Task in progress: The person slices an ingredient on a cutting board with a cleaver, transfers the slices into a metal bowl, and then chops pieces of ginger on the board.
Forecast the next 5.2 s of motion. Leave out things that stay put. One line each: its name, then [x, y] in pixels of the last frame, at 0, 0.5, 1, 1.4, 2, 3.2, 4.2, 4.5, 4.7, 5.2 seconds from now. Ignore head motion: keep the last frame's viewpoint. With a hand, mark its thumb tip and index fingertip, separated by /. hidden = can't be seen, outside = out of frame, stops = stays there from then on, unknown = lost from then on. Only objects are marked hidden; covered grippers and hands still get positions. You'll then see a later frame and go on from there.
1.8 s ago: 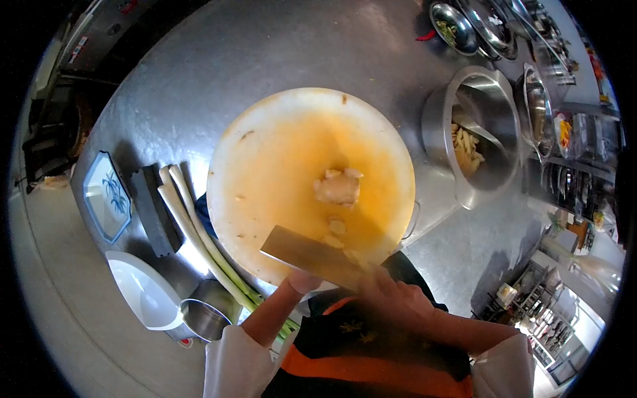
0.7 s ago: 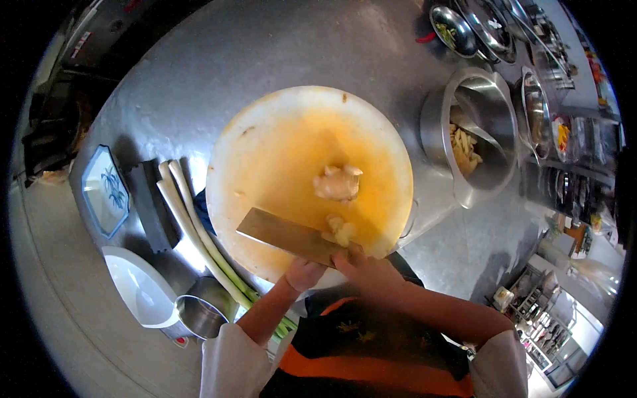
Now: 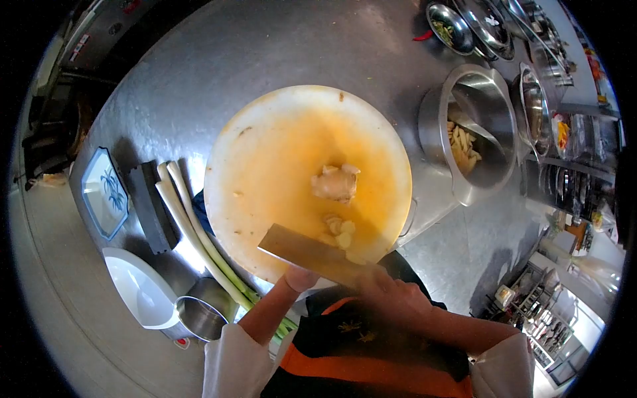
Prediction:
steel cleaver: [310, 256] [304, 252] [311, 255] [301, 247] [310, 252] [314, 256] [317, 255] [314, 253] [313, 250] [313, 240]

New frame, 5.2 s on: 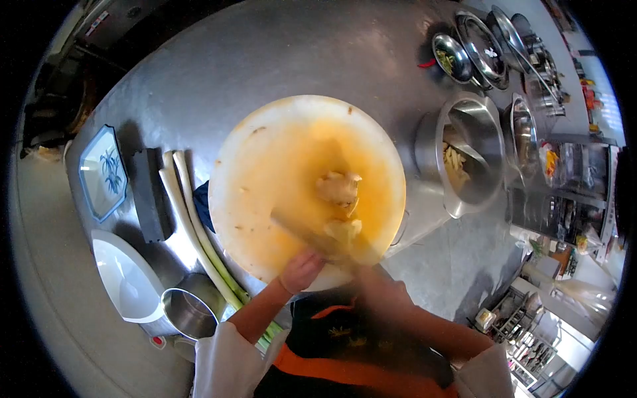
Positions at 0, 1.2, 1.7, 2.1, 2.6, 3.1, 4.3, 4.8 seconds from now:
steel cleaver: [313, 240] [318, 254] [320, 238] [319, 258] [316, 256] [301, 240] [365, 247] [464, 223]
pile of ginger slices: [342, 232] [342, 232] [342, 232] [342, 232] [342, 232] [342, 232] [345, 236] [445, 174]
left hand: [318, 266]/[324, 261] [321, 267]/[324, 260] [319, 267]/[323, 260] [317, 267]/[323, 259] [315, 270]/[321, 263] [316, 269]/[321, 261] [367, 241]/[349, 226] [480, 202]/[483, 191]
right hand: [363, 291]/[359, 271] [362, 305]/[356, 286] [363, 294]/[359, 276] [366, 308]/[362, 286] [363, 306]/[360, 286] [348, 286]/[343, 266] [387, 277]/[386, 262] [460, 274]/[460, 263]

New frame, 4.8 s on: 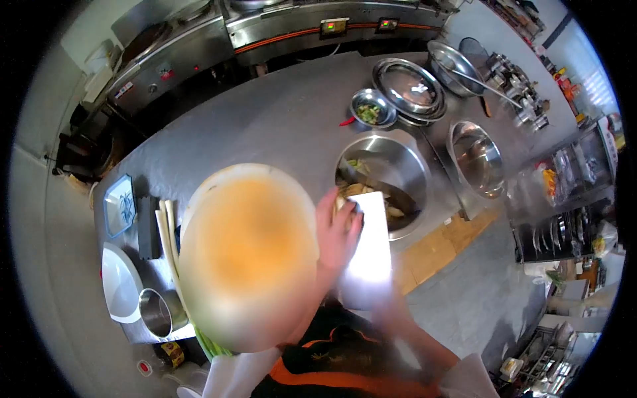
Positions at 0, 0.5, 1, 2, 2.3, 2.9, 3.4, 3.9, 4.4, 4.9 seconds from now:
steel cleaver: [367, 247] [431, 251] [415, 244] [321, 238] [280, 237] [270, 263] [272, 262] [284, 266] [269, 241] [284, 258]
large ginger chunk: [259, 227] [259, 227] [259, 227] [256, 240] [251, 246] [246, 245] [202, 237] [202, 237] [202, 237] [239, 256]
pile of ginger slices: [347, 207] [360, 194] stops
left hand: [354, 216]/[349, 204] [365, 181]/[353, 157] [266, 243]/[251, 240] [265, 248]/[252, 236] [257, 257]/[242, 247] [251, 256]/[239, 250] [209, 212]/[199, 200] [232, 208]/[218, 190] [197, 234]/[182, 221] [258, 268]/[246, 252]
right hand: [372, 300]/[374, 290] [432, 300]/[435, 291] [422, 294]/[425, 278] [348, 283]/[352, 271] [314, 272]/[312, 258] [305, 302]/[301, 285] [303, 299]/[302, 283] [315, 304]/[311, 289] [295, 269]/[292, 254] [312, 292]/[311, 274]

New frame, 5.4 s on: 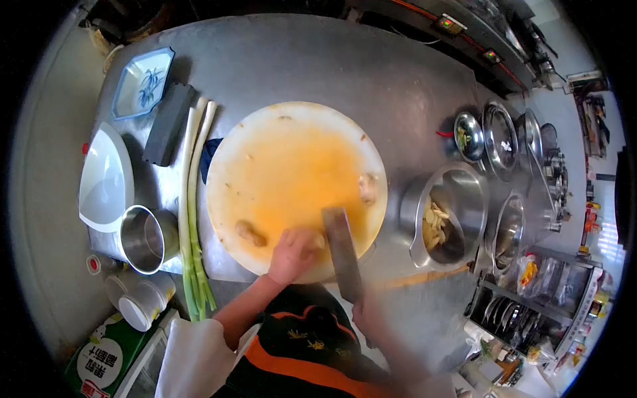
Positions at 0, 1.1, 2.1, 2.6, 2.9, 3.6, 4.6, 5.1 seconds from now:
steel cleaver: [341, 254] [337, 272] [355, 255] [389, 270] [432, 291] [345, 244] [332, 260] [319, 250]
large ginger chunk: [316, 241] [331, 251] [341, 254] [341, 254] [341, 254] [319, 252] hidden hidden
small ginger trimming: hidden hidden [329, 248] [373, 223] [478, 152] hidden hidden hidden
left hand: [311, 254]/[312, 233] [323, 259]/[323, 242] [317, 254]/[317, 239] [370, 210]/[372, 217] [482, 140]/[474, 138] [321, 256]/[320, 240] [318, 260]/[326, 251] [313, 268]/[319, 260]
right hand: [358, 306]/[362, 281] [365, 333]/[365, 308] [364, 312]/[369, 293] [393, 328]/[399, 311] [419, 341]/[425, 330] [374, 302]/[372, 279] [370, 321]/[365, 296] [359, 312]/[354, 285]

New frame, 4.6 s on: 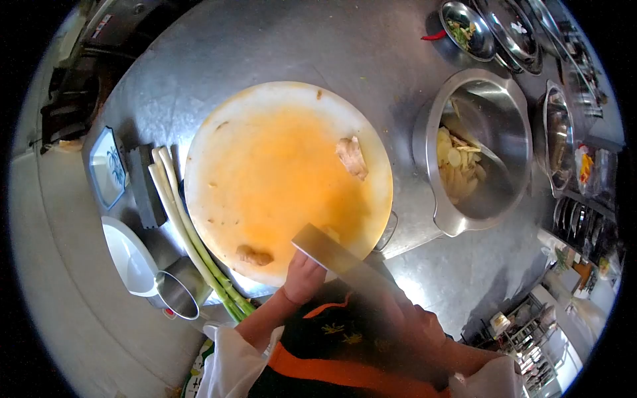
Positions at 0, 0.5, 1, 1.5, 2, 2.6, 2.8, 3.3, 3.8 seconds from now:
steel cleaver: [338, 262] [321, 255] [323, 254] [316, 257] [311, 245] [312, 257] [319, 258] [307, 245] [294, 249]
right hand: [400, 322]/[385, 297] [386, 312]/[371, 286] [385, 307]/[370, 283] [386, 317]/[371, 289] [372, 301]/[360, 276] [380, 312]/[367, 288] [380, 317]/[368, 294] [368, 302]/[355, 277] [365, 305]/[350, 281]

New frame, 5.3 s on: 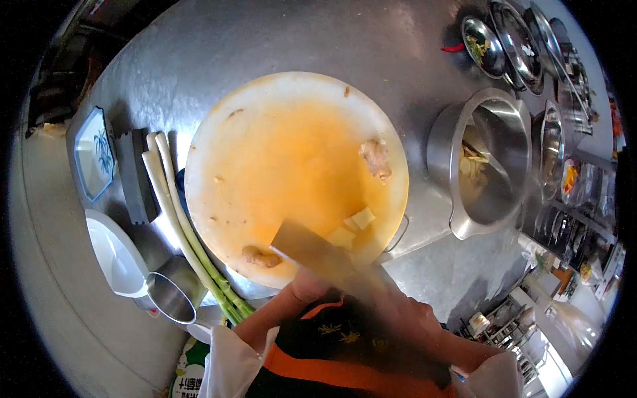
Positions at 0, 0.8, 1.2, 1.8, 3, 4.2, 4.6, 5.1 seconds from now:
steel cleaver: [320, 258] [333, 261] [333, 259] [328, 254] [330, 251] [321, 249] [318, 243] [315, 221]
right hand: [391, 314]/[376, 291] [403, 317]/[387, 295] [401, 314]/[387, 293] [395, 310]/[379, 285] [390, 311]/[377, 286] [382, 304]/[371, 281] [376, 302]/[367, 276] [356, 285]/[356, 253]

